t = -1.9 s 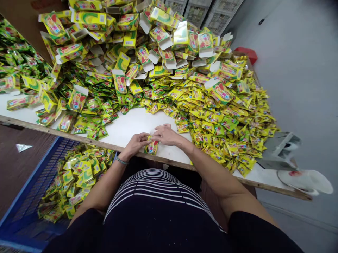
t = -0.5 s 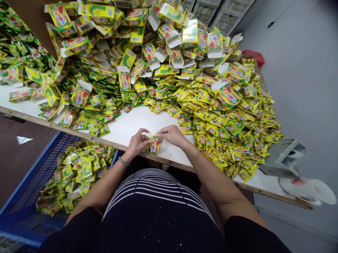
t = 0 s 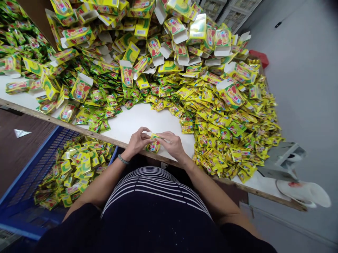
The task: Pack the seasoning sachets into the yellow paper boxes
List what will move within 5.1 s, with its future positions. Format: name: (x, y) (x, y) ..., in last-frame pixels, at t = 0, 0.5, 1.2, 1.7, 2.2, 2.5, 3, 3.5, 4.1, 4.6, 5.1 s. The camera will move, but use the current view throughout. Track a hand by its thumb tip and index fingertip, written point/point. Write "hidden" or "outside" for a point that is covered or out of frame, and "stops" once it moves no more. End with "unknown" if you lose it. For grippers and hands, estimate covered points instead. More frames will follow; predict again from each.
yellow paper box: (127, 75) (127, 75) (127, 75) (127, 75) (127, 75) (127, 75) (127, 75) (124, 74) (155, 126) (162, 145) (162, 145)
bunch of seasoning sachets: hidden hidden hidden (158, 134) (157, 131) (158, 134) (156, 134) (169, 125) (175, 121) (167, 130) (164, 134)
left hand: (154, 141)/(149, 133) (155, 139)/(149, 131) (103, 122)/(96, 119) (142, 128)/(140, 124) (150, 138)/(147, 132) (154, 136)/(149, 131) (158, 135)/(151, 132) (126, 76)/(118, 75) (155, 125)/(153, 121) (163, 147)/(161, 140) (166, 148)/(166, 142)
right hand: (158, 138)/(154, 135) (154, 137)/(150, 133) (156, 120)/(152, 116) (167, 132)/(168, 131) (163, 135)/(162, 130) (161, 138)/(163, 132) (157, 137)/(158, 130) (167, 126)/(168, 123) (174, 121)/(174, 118) (165, 131)/(162, 129) (164, 132)/(161, 131)

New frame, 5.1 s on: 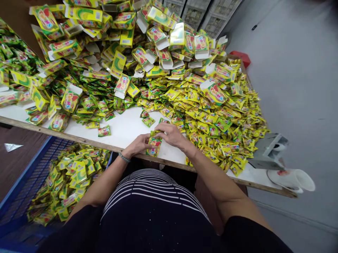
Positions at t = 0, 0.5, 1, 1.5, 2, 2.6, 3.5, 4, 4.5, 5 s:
yellow paper box: (154, 146) (154, 147) (153, 147) (153, 147) (154, 147) (154, 146) (96, 154) hidden hidden hidden
left hand: (158, 149)/(158, 143) (156, 144)/(155, 141) (154, 144)/(151, 136) (155, 144)/(148, 136) (154, 145)/(149, 137) (155, 146)/(153, 134) (105, 152)/(103, 145) (123, 133)/(122, 128) (150, 137)/(147, 133) (154, 138)/(152, 136)
right hand: (155, 134)/(153, 133) (155, 137)/(152, 136) (158, 141)/(157, 140) (156, 139)/(155, 140) (156, 139)/(155, 140) (156, 138)/(153, 133) (152, 140)/(150, 132) (154, 137)/(158, 126) (177, 133)/(172, 127) (158, 135)/(159, 136)

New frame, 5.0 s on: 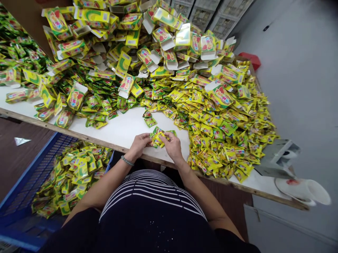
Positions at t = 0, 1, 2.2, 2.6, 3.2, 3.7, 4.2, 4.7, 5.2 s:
bunch of seasoning sachets: (157, 138) (161, 136) (161, 134) (175, 127) (163, 134) (160, 137) (160, 137) hidden hidden
left hand: (155, 139)/(153, 136) (125, 104)/(118, 97) unknown
right hand: (159, 135)/(160, 136) (160, 136)/(162, 141) (162, 135)/(161, 136) (174, 125)/(175, 123) (161, 132)/(165, 131) (159, 135)/(161, 139) (160, 136)/(161, 137) (156, 141)/(159, 145) (159, 141)/(158, 139)

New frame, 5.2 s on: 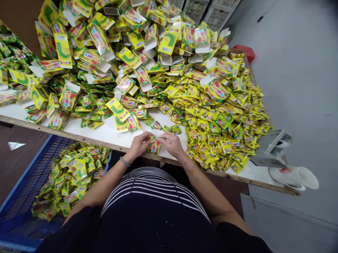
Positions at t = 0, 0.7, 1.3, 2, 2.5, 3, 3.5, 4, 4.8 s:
yellow paper box: (133, 122) (133, 122) (133, 122) (133, 122) (133, 122) (133, 122) (131, 128) (142, 140) (143, 138)
bunch of seasoning sachets: hidden hidden hidden (167, 126) (162, 132) (157, 137) (160, 137) (169, 136) (167, 132)
left hand: (155, 141)/(153, 137) (156, 142)/(150, 134) (151, 138)/(152, 136) (155, 123)/(153, 122) (155, 129)/(152, 126) (157, 135)/(150, 129) (128, 130)/(135, 124) (143, 138)/(146, 138) (149, 140)/(145, 136)
right hand: (157, 138)/(156, 136) (155, 135)/(155, 136) (159, 137)/(156, 132) (176, 123)/(173, 122) (167, 130)/(168, 128) (160, 134)/(160, 128) (159, 135)/(162, 132) (167, 136)/(170, 133) (166, 131)/(166, 128)

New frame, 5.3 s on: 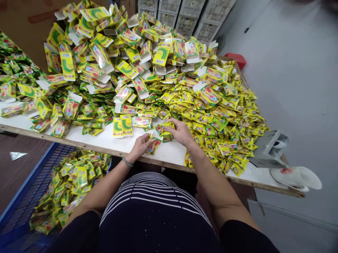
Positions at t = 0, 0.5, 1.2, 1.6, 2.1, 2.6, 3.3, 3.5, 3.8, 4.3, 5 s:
bunch of seasoning sachets: (165, 130) (159, 137) (154, 138) hidden hidden hidden hidden hidden hidden hidden hidden
left hand: (157, 140)/(155, 139) (157, 144)/(155, 141) (154, 145)/(153, 141) (153, 144)/(152, 141) (150, 143)/(149, 138) (150, 144)/(150, 142) (150, 144)/(144, 138) (151, 144)/(145, 138) (151, 145)/(147, 138) (151, 144)/(152, 139) (151, 144)/(153, 142)
right hand: (163, 129)/(162, 126) (157, 136)/(155, 135) (153, 139)/(150, 134) (153, 138)/(149, 137) (152, 139)/(146, 136) (153, 142)/(151, 144) (151, 139)/(150, 139) (153, 140)/(150, 140) (154, 140)/(150, 143) (156, 141)/(153, 142) (155, 145)/(152, 141)

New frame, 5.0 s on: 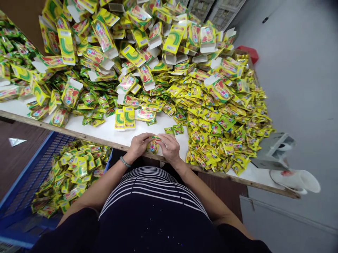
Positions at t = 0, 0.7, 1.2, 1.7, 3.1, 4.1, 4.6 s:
yellow paper box: (146, 115) (146, 115) (146, 115) (146, 115) (144, 130) (154, 140) (154, 141)
bunch of seasoning sachets: hidden (159, 136) (163, 131) (158, 137) (157, 134) (165, 129) (163, 131)
left hand: (153, 139)/(155, 138) (130, 135)/(128, 138) (157, 137)/(153, 133) (160, 138)/(156, 134) (147, 133)/(140, 133) (156, 137)/(153, 135) (161, 142)/(159, 136)
right hand: (157, 141)/(155, 137) (172, 125)/(171, 124) (177, 128)/(175, 125) (162, 136)/(159, 133) (156, 135)/(156, 131) (166, 126)/(165, 123) (163, 131)/(159, 123)

